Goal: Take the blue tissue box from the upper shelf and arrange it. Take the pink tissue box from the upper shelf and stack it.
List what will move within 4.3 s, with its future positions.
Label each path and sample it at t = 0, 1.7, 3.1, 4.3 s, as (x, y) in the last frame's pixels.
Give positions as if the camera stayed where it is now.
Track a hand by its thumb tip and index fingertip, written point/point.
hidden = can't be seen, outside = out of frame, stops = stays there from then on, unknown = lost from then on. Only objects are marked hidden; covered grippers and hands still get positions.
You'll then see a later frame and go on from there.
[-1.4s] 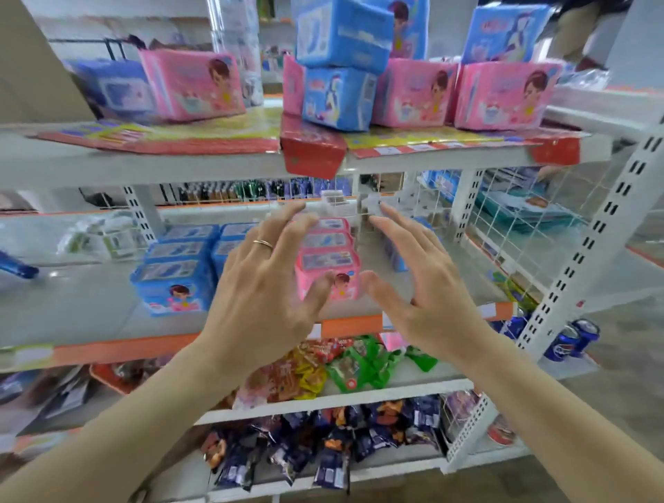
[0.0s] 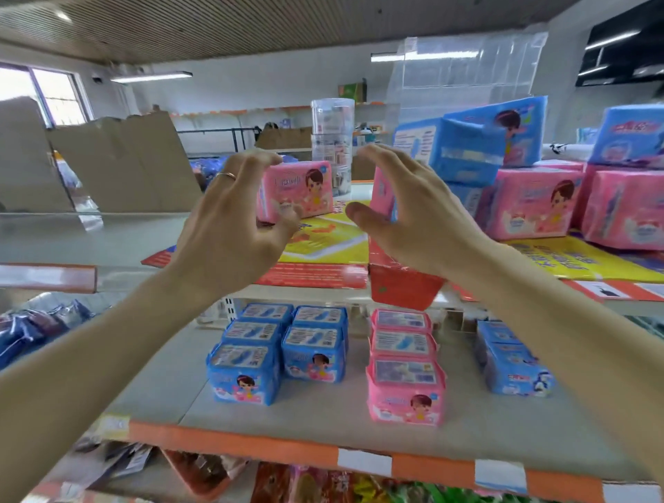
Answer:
pink tissue pack with cartoon girl: (296, 191) (290, 216) outside (420, 460)
left hand: (296, 208)/(278, 163) (229, 223)/(226, 174) outside (395, 472)/(393, 443)
right hand: (351, 202)/(363, 141) (312, 203)/(349, 143) outside/(357, 497) (446, 468)/(439, 423)

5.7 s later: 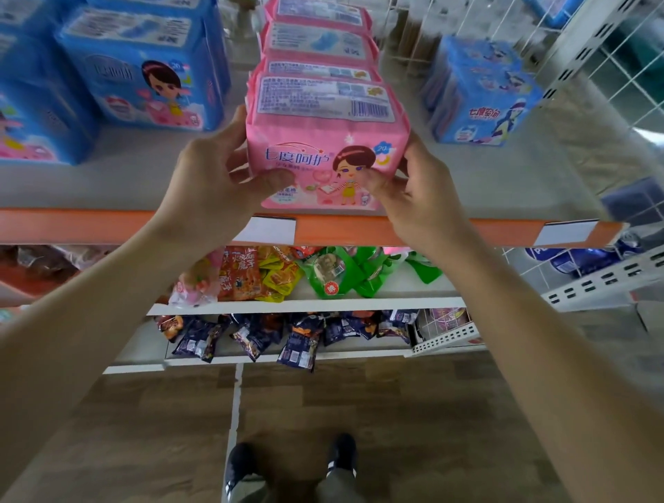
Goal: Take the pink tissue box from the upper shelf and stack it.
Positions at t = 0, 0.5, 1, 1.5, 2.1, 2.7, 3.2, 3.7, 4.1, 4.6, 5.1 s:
pink tissue pack with cartoon girl: (327, 145) (319, 151) (320, 156) stops
left hand: (288, 179)/(279, 124) (278, 187)/(263, 121) (290, 194)/(268, 119) (277, 133)/(293, 114) (274, 117)/(247, 81) (391, 230)/(297, 32) unknown
right hand: (360, 170)/(378, 131) (347, 182)/(367, 144) (343, 197)/(373, 144) (375, 130)/(381, 104) (376, 107)/(406, 87) (457, 202)/outside unknown

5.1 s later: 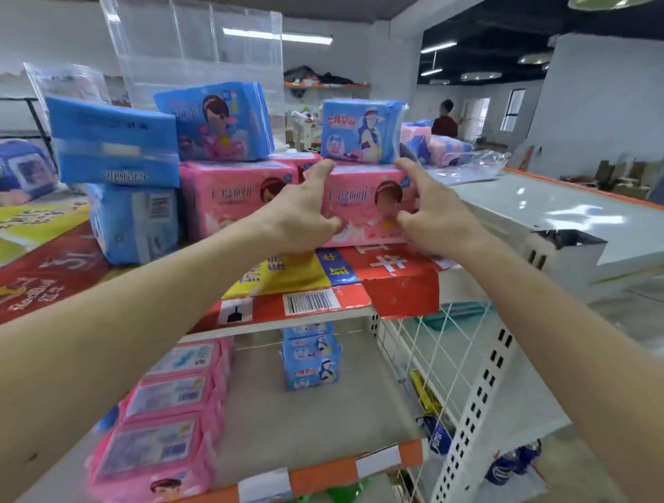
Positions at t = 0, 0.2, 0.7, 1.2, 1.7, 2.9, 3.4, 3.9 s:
pink tissue pack with cartoon girl: (365, 204) (369, 184) (318, 205) (98, 411) outside (159, 367) (174, 322) (182, 315)
left hand: (341, 219)/(329, 159) (347, 200)/(319, 151) (278, 225)/(262, 204) outside outside (130, 386)/(127, 370) (152, 348)/(152, 322) (163, 339)/(161, 318)
right hand: (402, 212)/(395, 161) (414, 198)/(412, 143) (360, 210)/(357, 192) (138, 455)/(194, 349) outside (188, 375)/(198, 348) (196, 325)/(204, 312) (205, 318)/(209, 314)

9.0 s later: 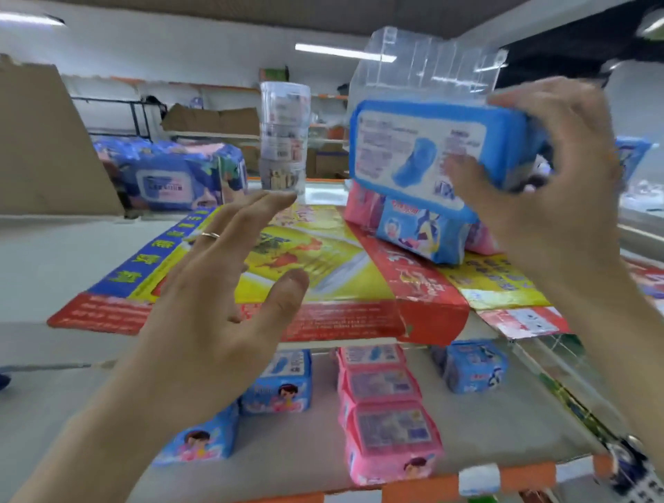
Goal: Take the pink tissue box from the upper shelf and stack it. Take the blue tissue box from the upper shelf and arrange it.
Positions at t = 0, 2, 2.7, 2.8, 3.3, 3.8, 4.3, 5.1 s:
blue tissue pack with cartoon girl: (441, 158) outside outside outside outside outside outside outside
left hand: (301, 276)/(304, 193) outside outside outside outside outside outside outside
right hand: (461, 156)/(493, 115) outside outside outside outside outside outside outside

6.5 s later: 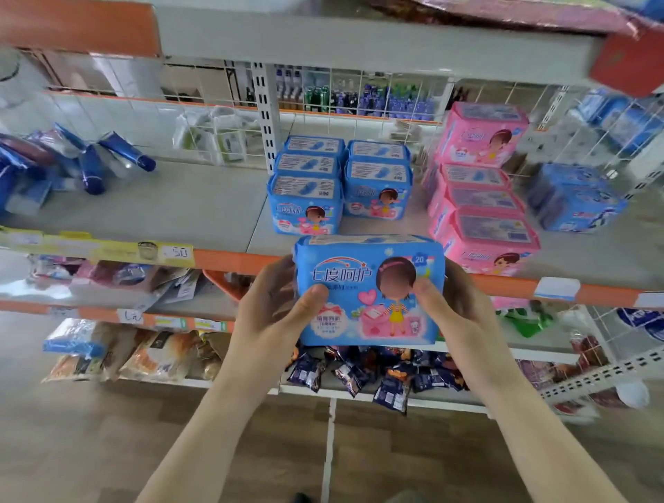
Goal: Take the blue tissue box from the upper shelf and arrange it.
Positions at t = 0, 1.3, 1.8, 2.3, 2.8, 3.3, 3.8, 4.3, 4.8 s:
blue tissue pack with cartoon girl: (368, 290) (426, 239) (389, 213) (387, 210) (384, 199) (378, 195) (373, 200) (369, 200) (374, 198)
left hand: (324, 291)/(313, 266) (391, 241)/(379, 221) (360, 230)/(363, 196) (366, 224)/(348, 222) (358, 205)/(345, 211) (282, 191)/(274, 192) (274, 192)/(278, 180) (284, 196)/(283, 182) (296, 185)/(272, 167)
right hand: (418, 289)/(407, 257) (461, 235)/(441, 224) (402, 234)/(413, 207) (392, 235)/(411, 200) (387, 217)/(412, 199) (393, 192)/(407, 179) (412, 180)/(409, 183) (399, 188)/(394, 182) unknown

